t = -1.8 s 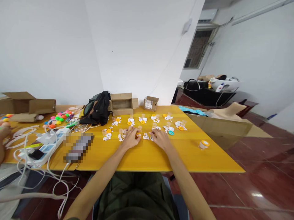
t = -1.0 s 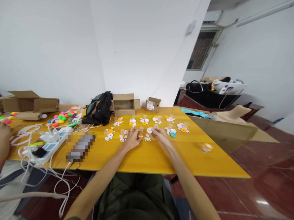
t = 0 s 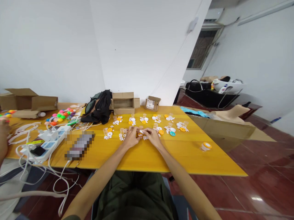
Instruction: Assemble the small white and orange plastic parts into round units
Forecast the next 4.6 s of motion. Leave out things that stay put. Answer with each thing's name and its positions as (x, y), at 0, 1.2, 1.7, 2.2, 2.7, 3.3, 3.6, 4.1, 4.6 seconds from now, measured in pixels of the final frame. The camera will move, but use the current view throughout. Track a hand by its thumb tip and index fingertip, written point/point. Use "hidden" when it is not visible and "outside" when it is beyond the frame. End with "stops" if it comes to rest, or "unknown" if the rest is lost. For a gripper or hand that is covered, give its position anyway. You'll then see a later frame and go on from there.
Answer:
left hand: (140, 137)/(141, 131) (140, 137)/(142, 132) (140, 137)/(142, 132) (140, 137)/(142, 132) (140, 137)/(142, 132) (139, 136)/(142, 133) (140, 137)/(142, 132) (140, 136)/(143, 132) (142, 132)/(141, 129)
right hand: (141, 130)/(140, 134) (140, 134)/(137, 136) (141, 135)/(137, 136) (141, 135)/(137, 134) (140, 135)/(136, 134) (140, 134)/(136, 133) (140, 135)/(136, 133) (141, 134)/(137, 132) (141, 130)/(138, 129)

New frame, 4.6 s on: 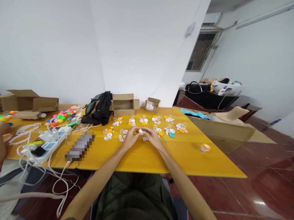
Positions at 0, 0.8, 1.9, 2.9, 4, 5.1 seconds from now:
left hand: (142, 133)/(141, 130) (141, 130)/(142, 131) (141, 133)/(140, 132) (139, 131)/(139, 132) (140, 139)/(143, 134) (147, 137)/(149, 140)
right hand: (141, 131)/(138, 130) (142, 133)/(137, 130) (141, 133)/(137, 130) (140, 138)/(136, 134) (148, 134)/(145, 135) (146, 132)/(146, 133)

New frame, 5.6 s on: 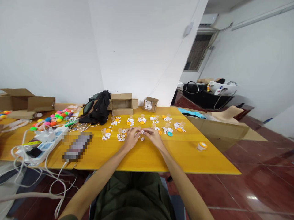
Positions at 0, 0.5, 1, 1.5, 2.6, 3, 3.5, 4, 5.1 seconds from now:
right hand: (142, 133)/(140, 131) (141, 135)/(139, 131) (142, 133)/(141, 130) (143, 132)/(141, 132) (143, 132)/(142, 131) (143, 132)/(142, 132) (142, 133)/(142, 133) (141, 133)/(142, 133) (141, 138)/(143, 137)

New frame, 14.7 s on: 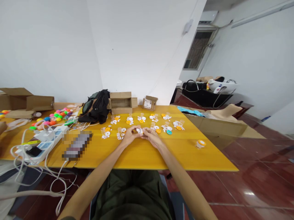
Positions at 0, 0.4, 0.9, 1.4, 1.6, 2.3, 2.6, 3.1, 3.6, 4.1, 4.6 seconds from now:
left hand: (142, 134)/(141, 129) (143, 136)/(142, 130) (141, 132)/(139, 127) (138, 131)/(137, 126) (138, 132)/(137, 126) (141, 132)/(139, 127) (141, 133)/(140, 127) (142, 132)/(141, 127) (142, 131)/(141, 127) (142, 133)/(142, 128) (139, 128)/(141, 129)

